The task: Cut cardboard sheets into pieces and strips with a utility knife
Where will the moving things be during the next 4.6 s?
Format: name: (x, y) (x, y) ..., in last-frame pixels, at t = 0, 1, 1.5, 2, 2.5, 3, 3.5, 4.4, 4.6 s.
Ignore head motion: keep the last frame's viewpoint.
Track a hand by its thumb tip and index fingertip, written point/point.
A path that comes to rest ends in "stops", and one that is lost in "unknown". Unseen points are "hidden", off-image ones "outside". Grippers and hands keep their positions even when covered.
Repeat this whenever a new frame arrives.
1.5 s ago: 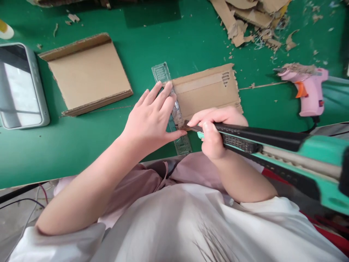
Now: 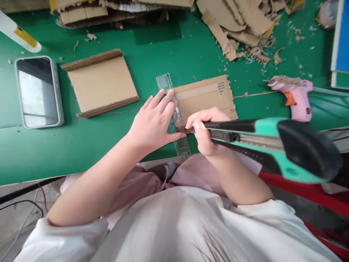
black and teal utility knife: (256, 142) (242, 179) (301, 158) (210, 96) (211, 109) (337, 68) (305, 73) (299, 71) (297, 66)
scored cardboard sheet: (204, 100) (203, 104) (199, 102) (189, 110) (189, 117) (181, 109) stops
clear plastic ruler: (176, 115) (154, 98) (154, 98) (154, 98) (142, 85) (140, 90) stops
left hand: (183, 133)/(179, 106) (171, 135)/(181, 130) (174, 148)/(190, 145) (162, 178)/(177, 168) (159, 129)/(157, 114) (197, 148)/(198, 117) (191, 156)/(197, 123) (188, 152)/(198, 123) (199, 155)/(196, 122)
right hand: (192, 122)/(192, 128) (197, 142)/(197, 145) (207, 133)/(208, 135) (197, 97)/(197, 94) (201, 106)/(203, 105) (327, 57)/(250, 70) (245, 75)/(244, 78) (238, 77)/(240, 80) (236, 75)/(239, 80)

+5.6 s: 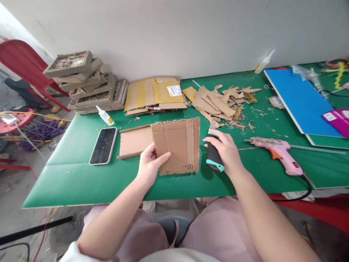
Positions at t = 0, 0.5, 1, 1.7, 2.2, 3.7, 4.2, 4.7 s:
black and teal utility knife: (214, 149) (206, 148) (211, 152) stops
scored cardboard sheet: (177, 146) (173, 150) (167, 146) (172, 168) (167, 175) (173, 175) (174, 178) (173, 178)
left hand: (171, 153)/(166, 146) (165, 155)/(161, 147) (159, 150)/(155, 139) (169, 161)/(163, 133) (168, 160)/(165, 137) (176, 154)/(160, 160) (172, 151)/(160, 161) (172, 150)/(158, 162)
right hand: (209, 143)/(202, 140) (210, 143)/(200, 138) (212, 134)/(204, 123) (178, 157)/(175, 129) (178, 165)/(171, 135) (177, 144)/(189, 159) (177, 141)/(179, 158) unknown

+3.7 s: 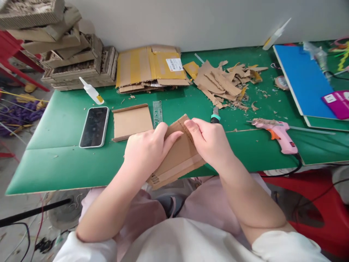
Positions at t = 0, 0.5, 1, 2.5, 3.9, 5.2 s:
scored cardboard sheet: (177, 155) (178, 158) (178, 158) (186, 140) (188, 134) (181, 130)
left hand: (180, 132)/(161, 140) (176, 130)/(161, 141) (177, 127)/(159, 142) (185, 145)/(188, 138) (181, 138)/(182, 131) (166, 137)/(176, 126)
right hand: (184, 119)/(195, 138) (183, 116)/(183, 137) unknown

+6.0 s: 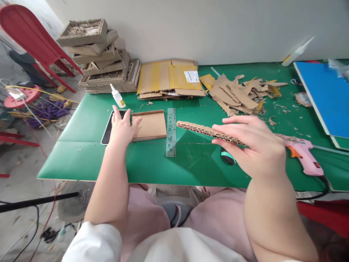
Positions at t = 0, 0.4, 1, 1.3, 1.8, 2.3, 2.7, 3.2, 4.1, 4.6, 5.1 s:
black and teal utility knife: (228, 155) (228, 155) (228, 155) (228, 155) (228, 155) (228, 155) (232, 142) (240, 136) (266, 166) (267, 163) (267, 125)
scored cardboard sheet: (210, 132) (207, 132) (189, 136) (193, 135) (125, 83) (141, 101) (164, 112) (183, 117) (190, 120) (194, 122) (191, 130)
clear plastic ruler: (171, 132) (171, 132) (171, 132) (171, 132) (171, 132) (193, 125) (212, 117) stops
left hand: (140, 118)/(130, 110) (149, 118)/(147, 104) (184, 143)/(185, 137) (189, 144)/(192, 140) (118, 98)/(117, 125) (121, 100)/(118, 125) (139, 109)/(147, 108) (172, 127)/(167, 121) (180, 146)/(185, 148) (185, 148)/(189, 149) (189, 137)/(186, 136)
right hand: (215, 139)/(212, 129) (213, 139)/(209, 130) (200, 144)/(193, 143) (203, 145)/(196, 144) (197, 141)/(193, 129) (190, 152)/(188, 147) (227, 131)/(230, 127) (234, 137)/(238, 118) (277, 172)/(248, 147) (278, 169)/(256, 147) (240, 139)/(243, 132)

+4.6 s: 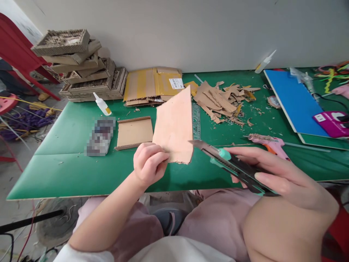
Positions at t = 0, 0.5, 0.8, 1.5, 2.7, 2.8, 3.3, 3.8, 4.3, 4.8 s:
black and teal utility knife: hidden hidden hidden hidden (226, 155) (225, 155) (225, 151) (188, 161) (178, 160) (176, 160)
scored cardboard sheet: (174, 130) (172, 137) (172, 143) (177, 152) (172, 176) (172, 176) (176, 169) (179, 178) stops
left hand: (167, 155)/(171, 155) (171, 144)/(169, 143) (172, 146)/(168, 144) (170, 147)/(169, 148) (178, 150)/(179, 150) (179, 150)/(179, 150) (170, 145)/(169, 145) (171, 149)/(175, 150) (161, 151)/(163, 153) (162, 152)/(164, 155)
right hand: (248, 170)/(228, 151) (217, 143)/(219, 136) (186, 155)/(188, 146) (188, 151)/(199, 146) (208, 164)/(204, 154) (208, 164)/(204, 155) (217, 161)/(211, 154) (192, 165)/(194, 165) (188, 160)/(188, 159) (188, 159)/(186, 157)

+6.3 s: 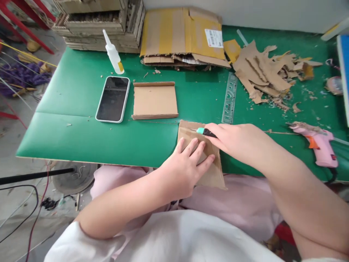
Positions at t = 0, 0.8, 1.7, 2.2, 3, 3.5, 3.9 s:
black and teal utility knife: (205, 132) (204, 136) (206, 150) (205, 152) (228, 151) (245, 151) (249, 150)
scored cardboard sheet: (202, 154) (221, 161) (231, 169) (234, 173) (234, 171) (232, 170) (235, 172)
left hand: (193, 179)/(212, 156) (214, 172)/(214, 165) (219, 165)/(221, 166) stops
right hand: (220, 137)/(208, 137) (204, 140)/(208, 139) (219, 150)/(220, 155) (221, 151)/(215, 152) (244, 148)/(239, 151) (249, 148)/(252, 151) (249, 146)/(245, 148)

